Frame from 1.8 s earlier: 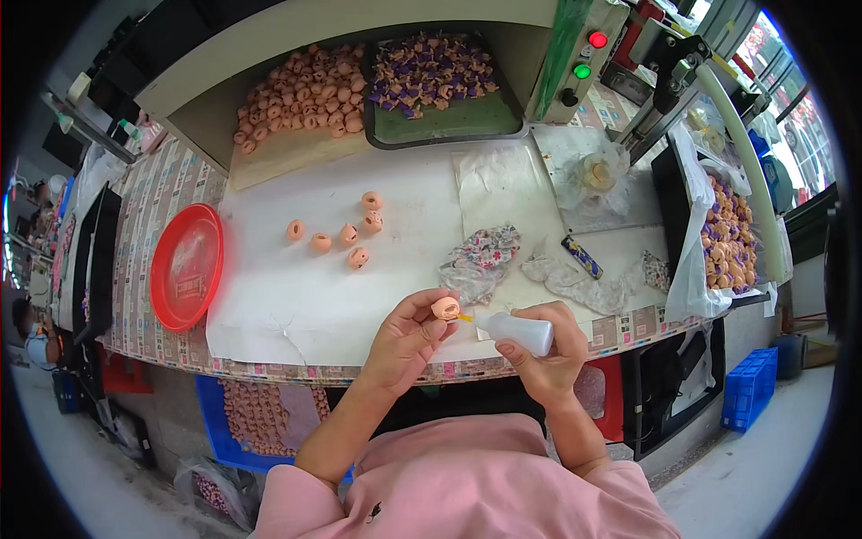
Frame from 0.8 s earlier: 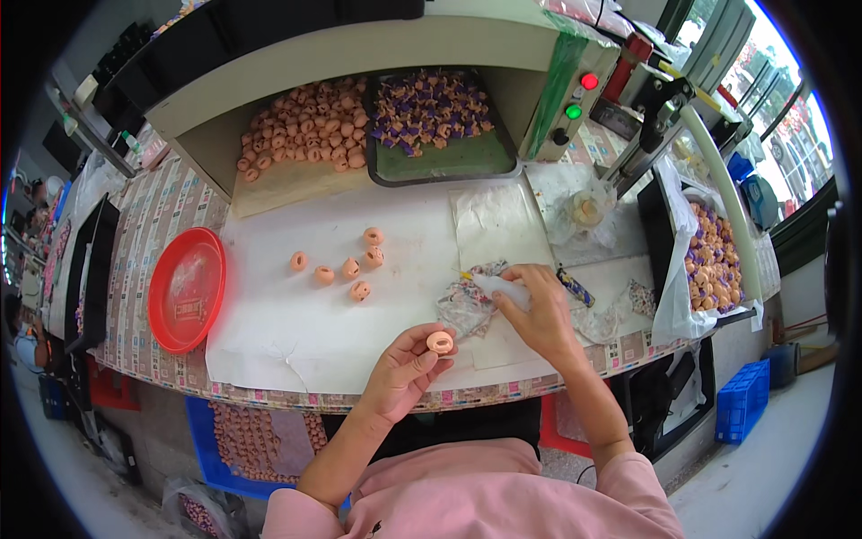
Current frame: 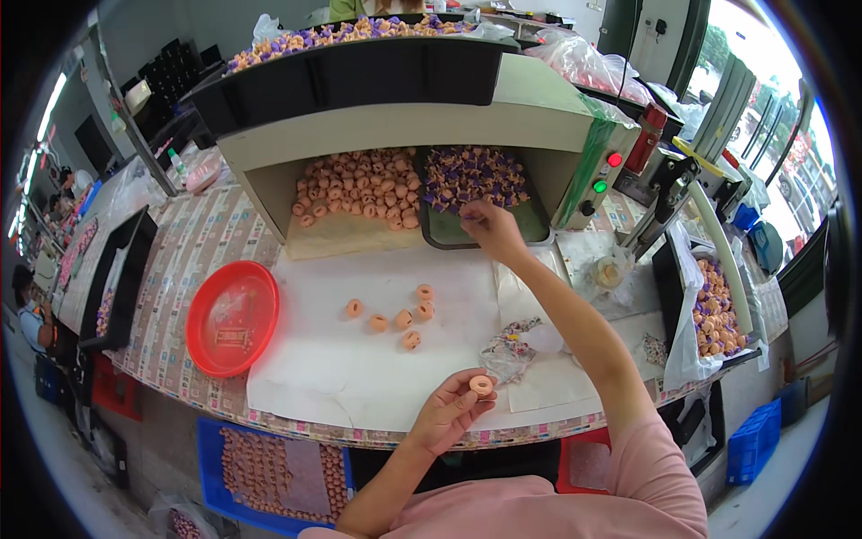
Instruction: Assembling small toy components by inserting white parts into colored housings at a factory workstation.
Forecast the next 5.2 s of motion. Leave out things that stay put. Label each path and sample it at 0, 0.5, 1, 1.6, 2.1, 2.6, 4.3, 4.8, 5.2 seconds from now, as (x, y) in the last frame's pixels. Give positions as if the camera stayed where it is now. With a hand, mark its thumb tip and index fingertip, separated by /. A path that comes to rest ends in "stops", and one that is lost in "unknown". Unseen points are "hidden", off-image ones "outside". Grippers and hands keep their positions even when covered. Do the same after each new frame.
long white press lever: (723, 252) (723, 252) (723, 252) (723, 252) (710, 268) (657, 159) (673, 155) (714, 268) (710, 262)
peach toy head: (481, 387) (497, 382) (548, 405) (560, 404) (555, 395) (567, 387) (667, 297) hidden hidden
purple and peach toy body: hidden (512, 380) (558, 402) (568, 404) (561, 387) (567, 377) (670, 292) hidden hidden
left hand: (473, 394)/(482, 372) (493, 384)/(499, 372) (547, 404)/(550, 398) (559, 404)/(559, 399) (555, 396)/(555, 389) (564, 388)/(563, 376) (664, 304)/(667, 287) (627, 313)/(630, 293) (516, 333)/(513, 306)
right hand: (469, 223)/(466, 214) (520, 389)/(517, 376) (568, 407)/(564, 399) (576, 408)/(574, 404) (688, 304)/(689, 297) (718, 244)/(718, 236) (731, 216)/(743, 199) (745, 308)/(746, 286) (626, 346)/(630, 327)

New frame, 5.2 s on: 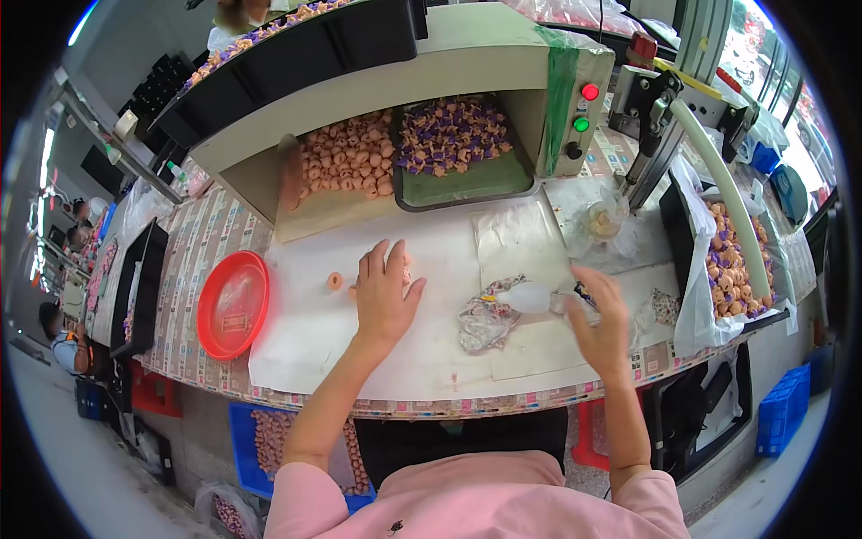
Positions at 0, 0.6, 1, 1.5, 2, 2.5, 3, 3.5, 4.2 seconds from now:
white glue bottle with yellow nozzle: (527, 298) (527, 305) (553, 335) (543, 358) (539, 357) (547, 359) (545, 361) (554, 342) (534, 307)
peach toy head: (408, 266) (415, 260) (463, 332) (479, 348) (479, 349) (479, 353) (480, 353) (476, 350) (422, 347)
left hand: (419, 283)/(405, 248) (419, 264)/(420, 255) (453, 329)/(459, 313) (475, 351)/(472, 331) (479, 351)/(478, 330) (487, 352)/(481, 335) (489, 353)/(482, 336) (483, 350)/(478, 331) (403, 346)/(400, 321)
right hand: (574, 300)/(579, 270) (523, 320)/(528, 289) (516, 337)/(533, 314) (506, 359)/(527, 336) (511, 354)/(529, 334) (524, 355)/(543, 335) (526, 354)/(542, 338) (531, 338)/(547, 323) (463, 186)/(453, 173)

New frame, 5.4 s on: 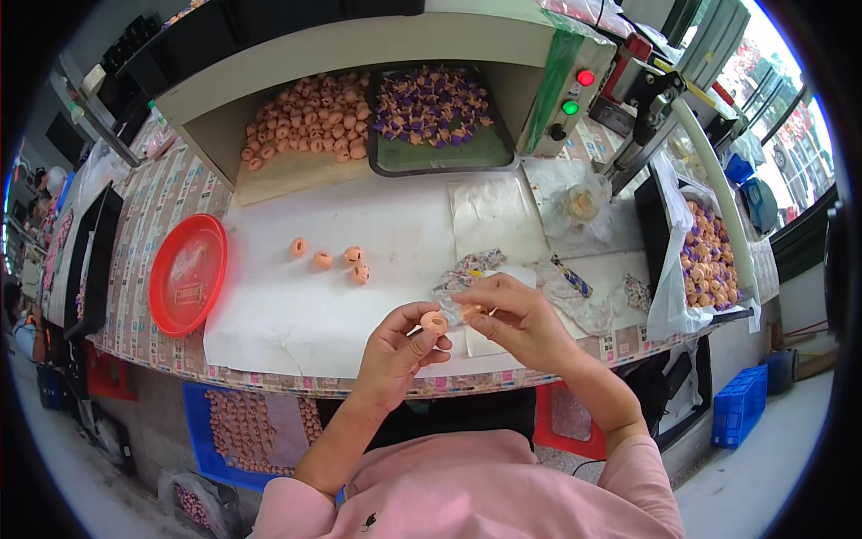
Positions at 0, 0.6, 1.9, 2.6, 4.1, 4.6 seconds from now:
long white press lever: (721, 186) (721, 186) (684, 62) (677, 51) (788, 236) (722, 187)
peach toy head: (434, 323) (481, 353) (513, 341) (572, 252) hidden hidden
purple and peach toy body: (473, 313) (497, 354) (514, 325) (570, 234) hidden hidden
white plastic bin liner: (669, 272) (669, 272) (669, 272) (669, 272) (669, 272) (687, 291)
left hand: (432, 330)/(435, 307) (483, 356)/(485, 341) (512, 343)/(509, 325) (581, 249)/(572, 246) (645, 231)/(646, 207) (631, 287)/(628, 265)
right hand: (474, 319)/(463, 295) (508, 357)/(498, 337) (741, 131)/(740, 116) (738, 237)/(745, 227) (788, 263)/(794, 236) (721, 248)/(726, 225)

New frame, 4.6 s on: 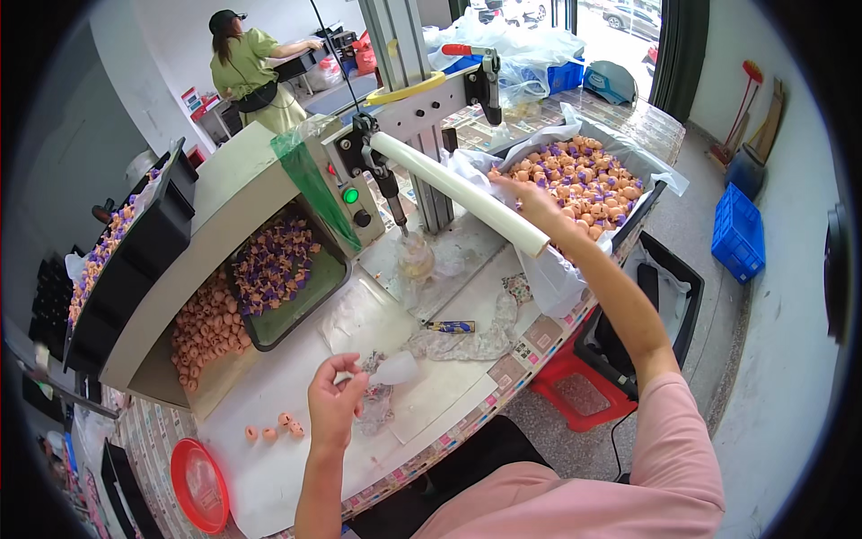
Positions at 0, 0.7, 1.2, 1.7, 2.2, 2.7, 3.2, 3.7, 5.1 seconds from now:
white glue bottle with yellow nozzle: (396, 369) (396, 369) (385, 366) (406, 400) (411, 411) (407, 415) (416, 413) (413, 417) (374, 368)
peach toy head: hidden (295, 485) (285, 476) (286, 463) (291, 462) (295, 460) (295, 458) (297, 458) (252, 452)
white plastic bin liner: (536, 263) (516, 228) stops
left hand: (362, 377)/(355, 359) (286, 470)/(285, 454) (278, 479)/(284, 465) (280, 466)/(282, 452) (288, 468)/(285, 453) (290, 465)/(289, 450) (296, 465)/(290, 451) (302, 466)/(291, 452) (242, 456)/(252, 442)
right hand: (503, 216)/(493, 189) (432, 301)/(419, 286) (325, 421)/(308, 400) (317, 461)/(304, 434) (311, 471)/(312, 449) (313, 466)/(314, 447) (321, 463)/(323, 447) (322, 463)/(323, 446) (235, 339)/(226, 326)

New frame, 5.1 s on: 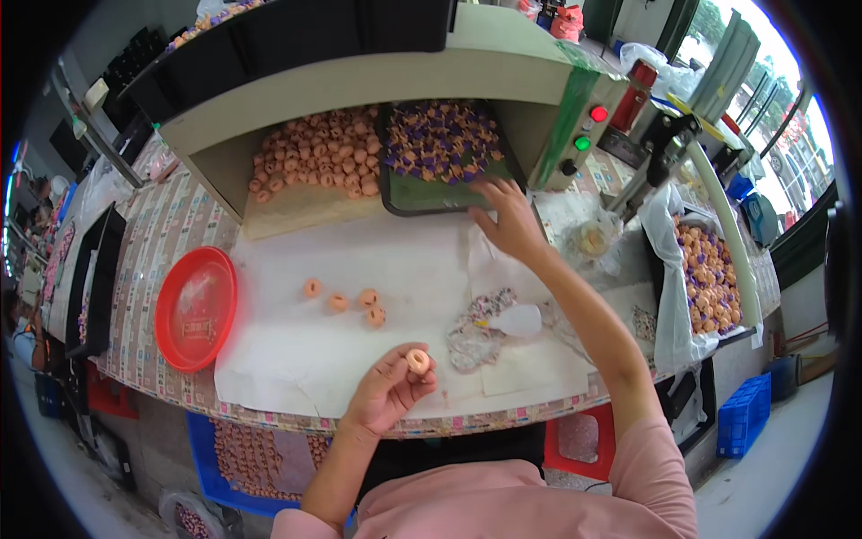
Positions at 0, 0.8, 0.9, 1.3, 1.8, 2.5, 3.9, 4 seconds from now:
long white press lever: (727, 222) (727, 222) (727, 222) (727, 222) (727, 222) (727, 222) (690, 103) (686, 101)
peach toy head: (418, 361) (385, 295) (387, 302) (406, 344) (426, 374) (489, 389) (522, 402) (514, 401)
purple and peach toy body: hidden hidden hidden hidden (477, 317) (506, 392) (525, 386) (517, 385)
left hand: (401, 360)/(423, 346) (366, 290)/(396, 287) (370, 296)/(398, 293) (386, 342)/(413, 331) (413, 376)/(429, 355) (478, 391)/(490, 377) (515, 398)/(519, 384) (508, 398)/(511, 383)
right hand: (479, 208)/(479, 186) (407, 97)/(411, 80) (411, 113)/(415, 94) (443, 171)/(441, 151) (478, 322)/(471, 300) (513, 396)/(508, 379) (751, 164)/(747, 148) (737, 182)/(734, 169)

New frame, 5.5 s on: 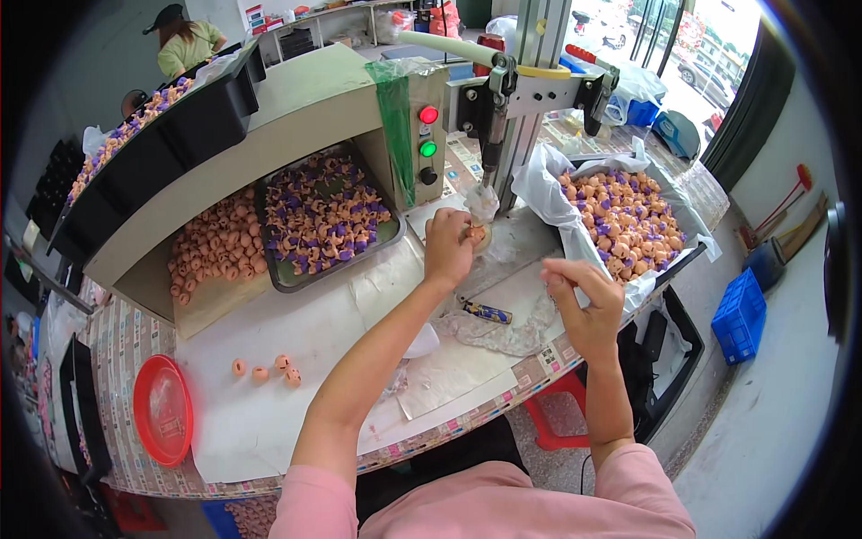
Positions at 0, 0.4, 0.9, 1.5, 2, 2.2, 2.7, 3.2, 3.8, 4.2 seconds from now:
white glue bottle with yellow nozzle: (423, 341) (423, 341) (423, 341) (423, 341) (418, 346) (426, 366) (452, 374) (438, 382) (450, 381) (449, 389)
long white press lever: (448, 46) (462, 42) (560, 175) (564, 166) stops
peach toy head: (260, 375) (260, 375) (260, 375) (255, 369) (238, 374) (296, 396) (367, 390) (370, 389) stops
peach toy head: (238, 368) (238, 368) (238, 368) (246, 390) (253, 409) (299, 428) hidden hidden hidden hidden
left hand: (478, 239)/(467, 222) (485, 246)/(475, 232) (416, 287)/(411, 260) (234, 391)/(223, 371) (203, 394)/(215, 385) (239, 416)/(250, 399) (324, 410)/(331, 390) (330, 408)/(335, 387) (339, 411)/(336, 393) (344, 413)/(338, 392)
right hand: (556, 275)/(550, 264) (498, 54)/(503, 35) (568, 227)/(568, 177) (373, 357)/(363, 333) (357, 397)/(353, 363) (346, 421)/(343, 383) (373, 417)/(390, 390) (368, 417)/(377, 394) (380, 414)/(391, 393) (381, 417)/(392, 397)

